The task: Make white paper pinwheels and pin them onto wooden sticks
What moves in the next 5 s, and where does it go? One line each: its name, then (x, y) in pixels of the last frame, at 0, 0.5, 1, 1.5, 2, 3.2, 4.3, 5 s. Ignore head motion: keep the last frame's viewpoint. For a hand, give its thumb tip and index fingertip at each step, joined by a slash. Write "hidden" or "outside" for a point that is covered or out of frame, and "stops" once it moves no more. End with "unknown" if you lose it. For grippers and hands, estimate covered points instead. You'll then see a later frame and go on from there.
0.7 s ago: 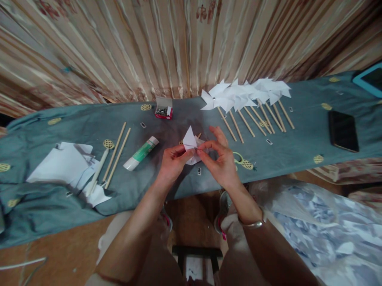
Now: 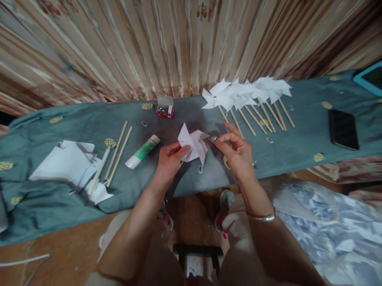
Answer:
white paper pinwheel: (193, 145) (197, 145) (199, 145) (202, 146) (202, 146) (199, 147) stops
left hand: (194, 147)/(194, 147) (195, 148)/(194, 146) (198, 149)/(197, 146) (196, 147)/(185, 127) (197, 149)/(190, 135) (197, 150)/(195, 149) (199, 149)/(188, 136) (197, 149)/(195, 148)
right hand: (214, 144)/(215, 145) (217, 134)/(213, 135) (217, 139)/(206, 145) (201, 151)/(203, 146) (200, 150)/(201, 145) (198, 153)/(197, 148) (199, 147)/(198, 145) (197, 151)/(197, 151)

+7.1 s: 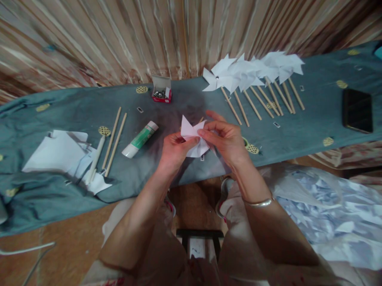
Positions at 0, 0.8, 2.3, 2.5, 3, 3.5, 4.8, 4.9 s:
left hand: (204, 139)/(200, 136) (203, 138)/(199, 136) (199, 132)/(196, 137) (200, 132)/(196, 136) (196, 130)/(191, 134) stops
right hand: (198, 132)/(202, 134) (197, 133)/(201, 134) (196, 131)/(203, 114) (195, 131)/(204, 113) (195, 133)/(205, 111) (194, 134)/(200, 116) (193, 133)/(200, 122) (193, 134)/(200, 121)

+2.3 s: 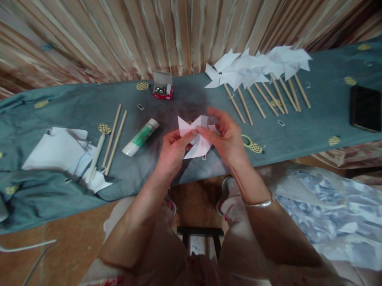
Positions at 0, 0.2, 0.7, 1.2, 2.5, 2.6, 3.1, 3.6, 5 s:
right hand: (198, 129)/(205, 111) (197, 129)/(206, 110) (198, 131)/(208, 108) (196, 132)/(203, 114) (195, 131)/(202, 120) (195, 132)/(202, 119) (211, 115)/(201, 121) (206, 122)/(202, 134) (199, 129)/(197, 137)

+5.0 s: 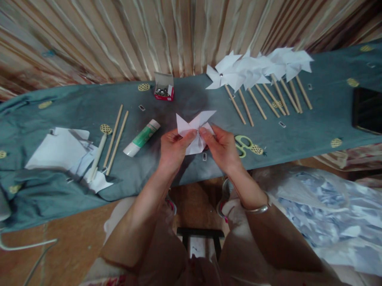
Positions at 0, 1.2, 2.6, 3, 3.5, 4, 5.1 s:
white paper pinwheel: (196, 132) (198, 131) (209, 148) (203, 138) (184, 134) (189, 138) (205, 143)
left hand: (198, 131)/(196, 132) (201, 132)/(198, 132) (214, 151)/(210, 149) (206, 138)/(201, 135) (188, 132)/(183, 131) (193, 139)/(189, 135) (209, 144)/(206, 141)
right hand: (200, 130)/(198, 138) (201, 130)/(202, 138) (210, 150)/(212, 150) (231, 133)/(225, 130) (234, 139)/(229, 137) (213, 146)/(208, 149) (221, 152)/(216, 152)

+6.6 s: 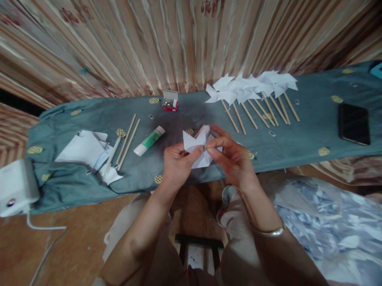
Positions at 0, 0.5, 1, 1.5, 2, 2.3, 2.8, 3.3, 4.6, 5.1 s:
white paper pinwheel: (201, 147) (201, 147) (200, 147) (199, 148) (199, 151) (200, 154) stops
metal thumbtack: (205, 147) (205, 147) (205, 149) (204, 150) (201, 150) (200, 153) stops
left hand: (206, 147)/(203, 147) (206, 148)/(204, 146) (207, 150)/(204, 148) (207, 151)/(203, 144) (206, 152)/(199, 148) (205, 155)/(199, 152) (204, 155)/(200, 151) (204, 154)/(199, 150) (204, 153)/(197, 153) (204, 153)/(197, 153)
right hand: (207, 150)/(207, 149) (207, 150)/(207, 149) (206, 150)/(206, 151) (205, 150)/(206, 151) (203, 148)/(202, 148) (201, 153)/(203, 154) stops

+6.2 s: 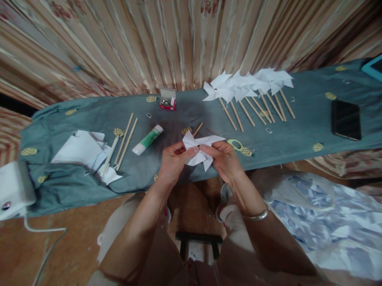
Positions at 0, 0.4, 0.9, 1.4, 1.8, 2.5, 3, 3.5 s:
white paper pinwheel: (200, 149) (200, 149) (200, 151) (198, 151) (196, 152) (192, 157) (197, 156) (204, 153)
metal thumbtack: (198, 147) (199, 148) (199, 150) (197, 150) (195, 151) (191, 156) (196, 155) (203, 153)
left hand: (202, 149)/(198, 147) (202, 150)/(199, 147) (202, 150)/(199, 148) (200, 148)/(197, 148) (198, 150)/(195, 148) (194, 155)/(192, 154) (200, 154)/(198, 155) (190, 140)/(193, 134)
right hand: (199, 147)/(202, 149) (199, 149)/(199, 150) (199, 150)/(198, 149) (197, 151)/(196, 149) (194, 151)/(197, 153) (188, 157)/(193, 156) (196, 156)/(198, 155) (203, 154)/(207, 154)

